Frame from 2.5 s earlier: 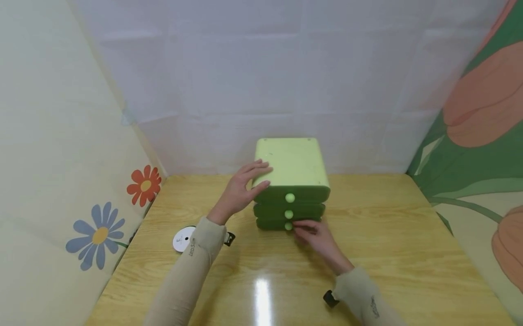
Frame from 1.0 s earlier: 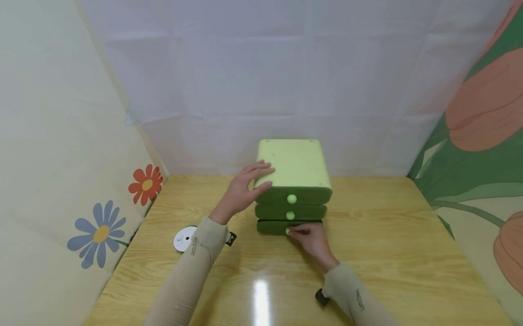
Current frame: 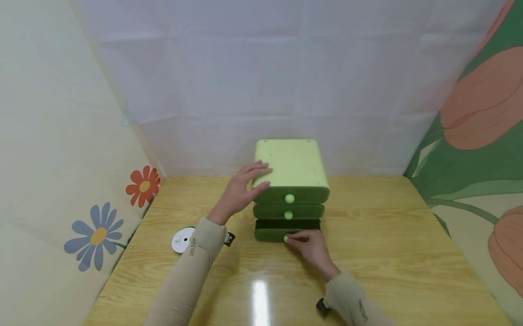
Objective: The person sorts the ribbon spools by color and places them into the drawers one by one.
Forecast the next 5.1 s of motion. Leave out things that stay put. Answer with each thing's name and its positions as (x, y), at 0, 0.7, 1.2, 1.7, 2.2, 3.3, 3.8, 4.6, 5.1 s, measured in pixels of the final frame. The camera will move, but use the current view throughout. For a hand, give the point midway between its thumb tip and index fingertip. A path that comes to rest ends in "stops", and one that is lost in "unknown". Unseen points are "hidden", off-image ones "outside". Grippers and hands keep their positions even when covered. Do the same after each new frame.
green plastic drawer with round knob: (288, 232) (288, 237) (289, 240) (289, 243) stops
green ribbon spool with white label: (185, 241) (185, 241) (185, 241) (185, 241) (185, 241) (185, 241) (185, 241) (189, 239) (198, 233)
right hand: (278, 239) (278, 248) (278, 253) (279, 259) stops

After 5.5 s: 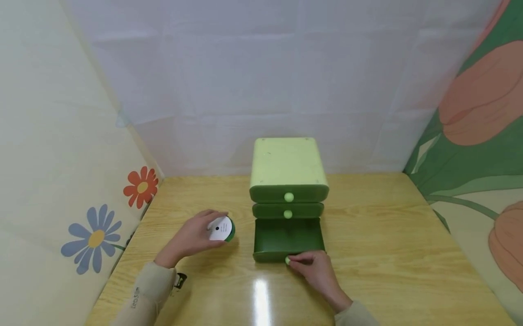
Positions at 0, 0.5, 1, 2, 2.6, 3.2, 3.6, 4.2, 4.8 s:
green ribbon spool with white label: (221, 229) (248, 227) (260, 236) (273, 242) (273, 242) (273, 242) (273, 242) (273, 239) (274, 232)
left hand: (219, 229) (244, 229) (255, 236) (273, 237) (272, 220) (257, 177) stops
right hand: (278, 261) (278, 261) (278, 261) (278, 261) (278, 260) (279, 261) (279, 261) (279, 257) (279, 249)

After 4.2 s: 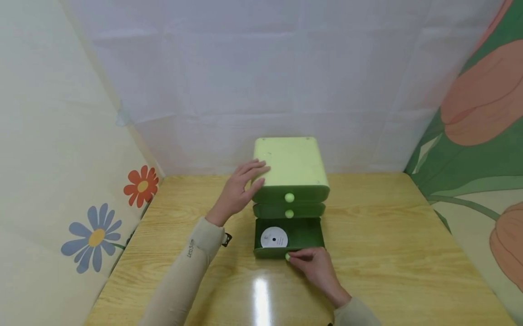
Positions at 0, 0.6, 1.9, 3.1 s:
green plastic drawer with round knob: (289, 241) (289, 237) (288, 228) (288, 225)
right hand: (279, 257) (279, 249) (279, 232) (278, 228)

